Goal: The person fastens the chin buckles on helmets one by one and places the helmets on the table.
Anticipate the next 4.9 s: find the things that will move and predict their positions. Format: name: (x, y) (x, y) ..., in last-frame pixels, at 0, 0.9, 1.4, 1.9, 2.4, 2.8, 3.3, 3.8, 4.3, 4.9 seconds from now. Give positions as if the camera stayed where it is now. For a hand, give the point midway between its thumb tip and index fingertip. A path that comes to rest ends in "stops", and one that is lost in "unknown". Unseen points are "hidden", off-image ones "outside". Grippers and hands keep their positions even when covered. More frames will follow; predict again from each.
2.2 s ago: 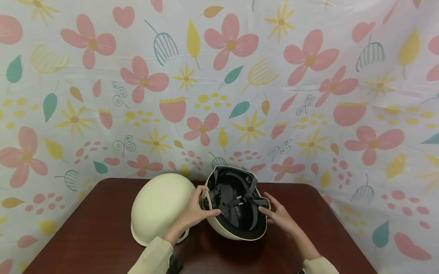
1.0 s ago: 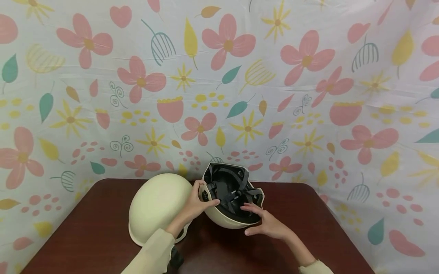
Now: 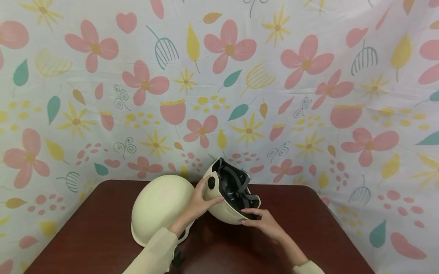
right hand: (248, 215) (242, 220) (242, 207) (236, 195) (236, 195) (242, 195) (248, 198) (254, 196) (260, 192) (263, 186)

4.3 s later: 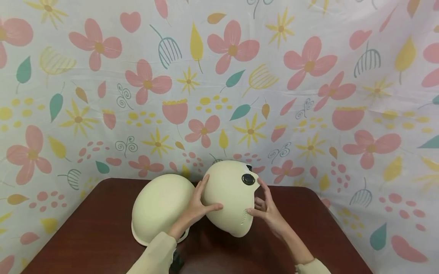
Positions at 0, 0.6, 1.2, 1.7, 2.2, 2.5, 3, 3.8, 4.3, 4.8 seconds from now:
cream helmet with black straps: (230, 197) (233, 198) (236, 199) (241, 200) (236, 200) (237, 200) (237, 201) (240, 205) (241, 207) (244, 214)
right hand: (261, 193) (264, 186) (267, 183) (269, 181) (271, 187) (272, 187) (270, 187) (266, 187) (268, 192) (272, 198)

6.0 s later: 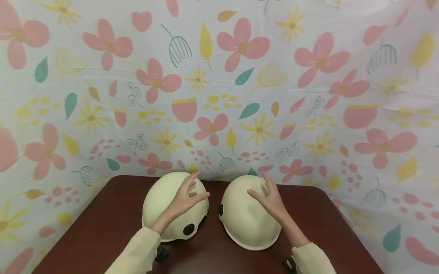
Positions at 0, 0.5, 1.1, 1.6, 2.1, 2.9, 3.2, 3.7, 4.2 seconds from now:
left hand: (211, 181) (182, 178) (173, 182) (171, 185) (172, 186) (170, 193) (170, 194) (168, 194) (159, 198)
right hand: (263, 180) (243, 177) (216, 185) (201, 197) (202, 196) (205, 190) (204, 189) (194, 186) (196, 187)

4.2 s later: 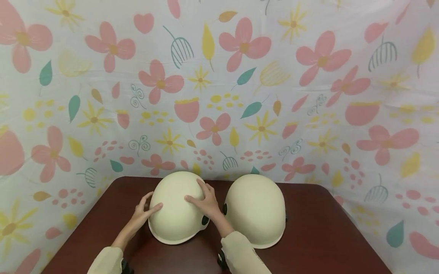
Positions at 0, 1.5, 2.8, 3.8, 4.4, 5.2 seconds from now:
cream helmet with black straps: (178, 208) (178, 209) (173, 207) (172, 201) stops
left hand: (163, 199) (161, 207) (157, 201) (158, 191) stops
right hand: (199, 187) (201, 188) (205, 189) (210, 190) (203, 178) (198, 181)

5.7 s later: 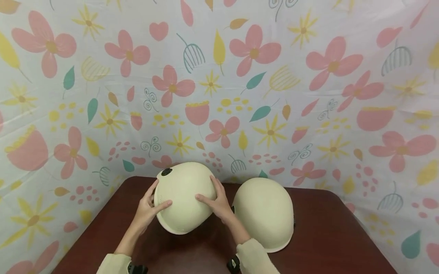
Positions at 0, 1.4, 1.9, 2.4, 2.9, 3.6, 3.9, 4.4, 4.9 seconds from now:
left hand: (171, 190) (181, 195) (182, 196) (181, 197) (184, 199) (186, 200) (189, 202) (192, 203) (192, 204)
right hand: (212, 185) (216, 179) (208, 183) (212, 183) (214, 189) (216, 178) (208, 172) (207, 172) (211, 174)

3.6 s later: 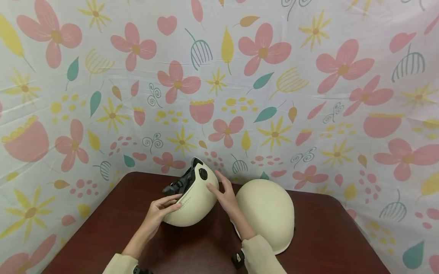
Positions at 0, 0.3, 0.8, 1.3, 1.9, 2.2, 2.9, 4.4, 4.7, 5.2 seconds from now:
left hand: (188, 200) (190, 201) (193, 202) (194, 204) (189, 203) (185, 200) (177, 197) (174, 201) stops
right hand: (219, 177) (211, 172) (210, 171) (214, 173) (217, 176) (220, 177) (225, 183) (229, 194) (231, 188) (213, 166)

